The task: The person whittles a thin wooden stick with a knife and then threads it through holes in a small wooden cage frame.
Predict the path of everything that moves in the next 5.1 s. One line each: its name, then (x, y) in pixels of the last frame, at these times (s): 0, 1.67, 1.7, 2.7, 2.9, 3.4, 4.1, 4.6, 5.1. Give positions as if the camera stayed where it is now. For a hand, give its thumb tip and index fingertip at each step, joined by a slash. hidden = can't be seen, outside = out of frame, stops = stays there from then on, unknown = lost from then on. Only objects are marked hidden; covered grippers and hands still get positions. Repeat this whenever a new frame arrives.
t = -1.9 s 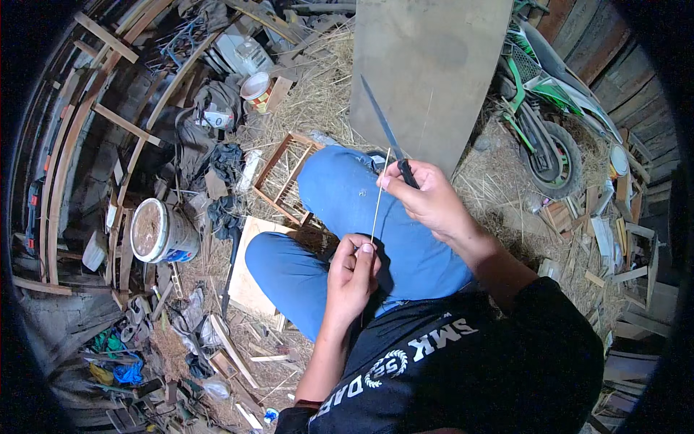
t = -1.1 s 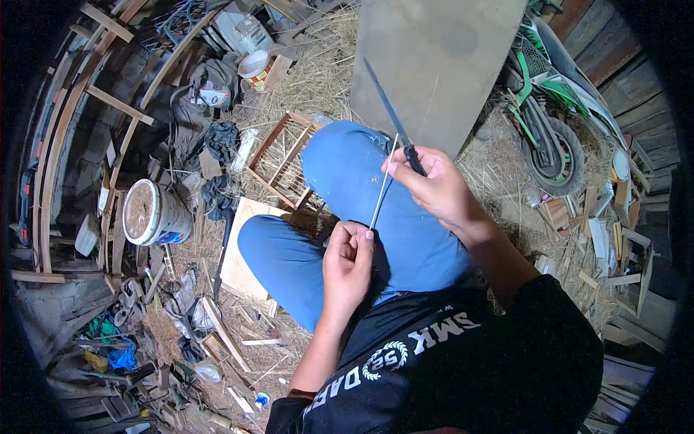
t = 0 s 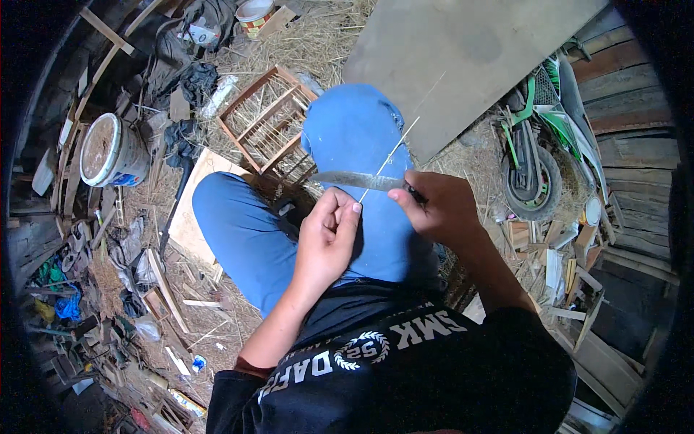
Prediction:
thin wooden stick: (372, 182) (361, 191) (365, 183) (366, 179) (367, 176) (323, 228) (347, 200) (346, 204) (333, 219)
left hand: (356, 205)/(354, 215) (345, 215)/(346, 223) (352, 209)/(353, 217) (350, 209)/(353, 219) (350, 203)/(353, 212) (306, 251)/(308, 255) (332, 220)/(336, 228) (330, 226)/(334, 233) (320, 236)/(325, 242)

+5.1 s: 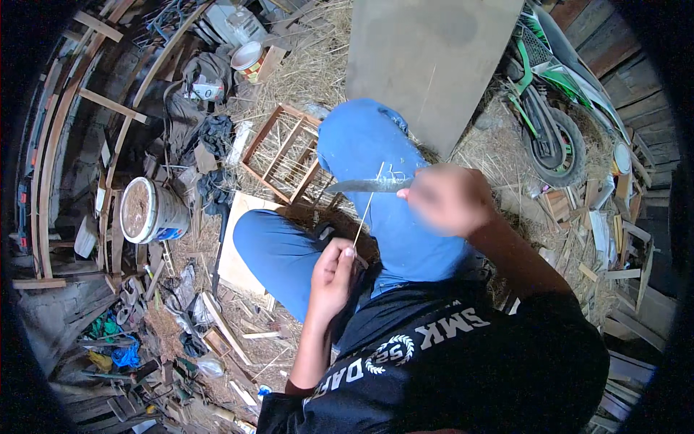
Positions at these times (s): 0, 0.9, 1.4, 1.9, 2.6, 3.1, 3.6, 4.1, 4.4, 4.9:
knife with black handle: (382, 187) (379, 190) (380, 193) (382, 186) (383, 181) (386, 183) (383, 179) (381, 141) (376, 131) (399, 91)
thin wooden stick: (359, 230) (375, 186) (358, 231) (367, 215) (357, 231) (350, 239) (343, 248) (349, 218) (370, 207) (394, 181)
left hand: (350, 248)/(356, 252) (363, 211)/(372, 223) (349, 248)/(356, 253) (356, 235)/(364, 243) (349, 245)/(355, 252) (340, 248)/(348, 254) (335, 260)/(339, 265) (344, 230)/(354, 237) (361, 220)/(372, 229) (372, 233)/(378, 240)
right hand: (405, 195)/(434, 193) (403, 199)/(431, 194) (400, 200)/(428, 196) (402, 196)/(430, 196) (405, 194)/(433, 193) (408, 196)/(435, 195) (407, 192)/(436, 193) (401, 161)/(420, 171) (384, 166)/(389, 168) (407, 137)/(408, 139)

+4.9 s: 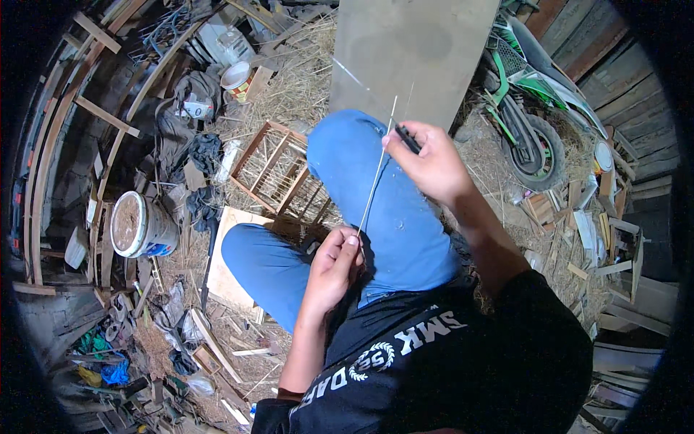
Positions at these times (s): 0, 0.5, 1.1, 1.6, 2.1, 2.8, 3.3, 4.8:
knife with black handle: (376, 102) (371, 180) (381, 187) (393, 182) (389, 186) (389, 189) (407, 178) (390, 188)
thin wooden stick: (374, 184) (380, 155) (374, 202) (343, 231) (380, 193) (395, 167) (349, 249) (387, 196)
left hand: (355, 235)/(360, 241) (358, 210)/(359, 219) (337, 259)/(336, 266) (311, 286)/(308, 295) (340, 251)/(337, 255) (359, 229)/(355, 236) (310, 296)/(309, 302) (347, 250)/(346, 254)
right hand: (384, 143)/(386, 146) (392, 190)/(409, 187) (399, 199)/(430, 203) (407, 195)/(430, 198) (408, 198)/(435, 203) (411, 200)/(436, 206) (424, 193)/(446, 201) (408, 202)/(438, 208)

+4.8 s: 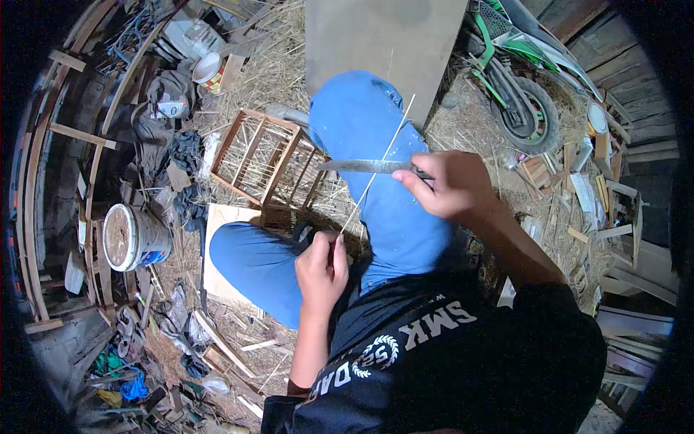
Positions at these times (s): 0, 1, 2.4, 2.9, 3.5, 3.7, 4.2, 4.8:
knife with black handle: (376, 166) (392, 119) (378, 168) (380, 167) (376, 176) (374, 173) (387, 158) (372, 181)
thin wooden stick: (374, 174) (352, 210) (373, 183) (367, 199) (368, 196) (375, 188) (342, 240) (379, 177)
left hand: (338, 237)/(336, 241) (327, 275)/(327, 281) (363, 214)/(361, 223) (353, 229)/(350, 240) (355, 225)/(352, 235) (362, 219)/(359, 229) (330, 265)/(328, 273) (366, 212)/(362, 224)
right hand: (397, 179)/(431, 182) (404, 143)/(408, 160) (407, 178)/(418, 173) (403, 180)/(433, 181) (397, 186)/(426, 183) (394, 186)/(426, 185) (404, 172)/(431, 177) (396, 191)/(427, 185)

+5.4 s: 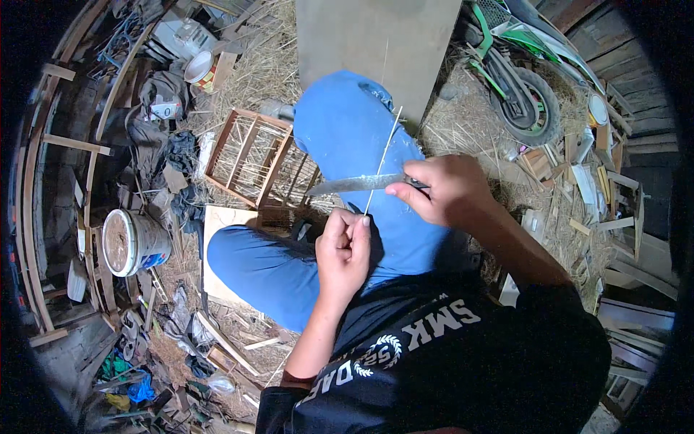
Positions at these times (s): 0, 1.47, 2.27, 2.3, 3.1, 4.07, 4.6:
knife with black handle: (369, 182) (364, 183) (367, 178) (367, 180) (367, 178) (374, 166) (368, 176)
thin wooden stick: (376, 177) (366, 184) (363, 204) (365, 198) (339, 243) (338, 250) (356, 211)
left hand: (365, 218)/(359, 231) (355, 224)/(350, 235) (349, 240)/(348, 250) (351, 235)/(350, 245) (329, 268)/(326, 276) (331, 269)/(327, 279) (344, 246)/(340, 257)

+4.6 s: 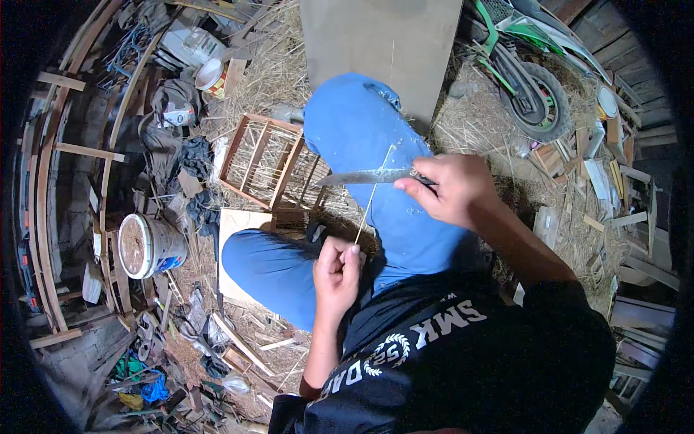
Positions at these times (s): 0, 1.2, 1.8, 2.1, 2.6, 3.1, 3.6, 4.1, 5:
knife with black handle: (376, 176) (254, 121) (226, 90) (234, 88) (265, 47) (398, 92) (394, 161) stops
thin wooden stick: (367, 210) (278, 197) (260, 178) (263, 174) (271, 160) (369, 133) (402, 114) (387, 166) (382, 187)
left hand: (355, 245)/(351, 256) (293, 246)/(294, 254) (278, 228)/(278, 237) (280, 226)/(279, 235) (277, 237)/(275, 240) (345, 212)/(344, 218) (377, 184)/(373, 193) (351, 241)/(345, 250) (346, 256)/(345, 265)
right hand: (401, 186)/(432, 184) (244, 148)/(254, 141) (244, 143)/(249, 142) (250, 142)/(255, 140) (265, 103)/(268, 101) (400, 97)/(404, 119) (415, 171)/(440, 165) stops

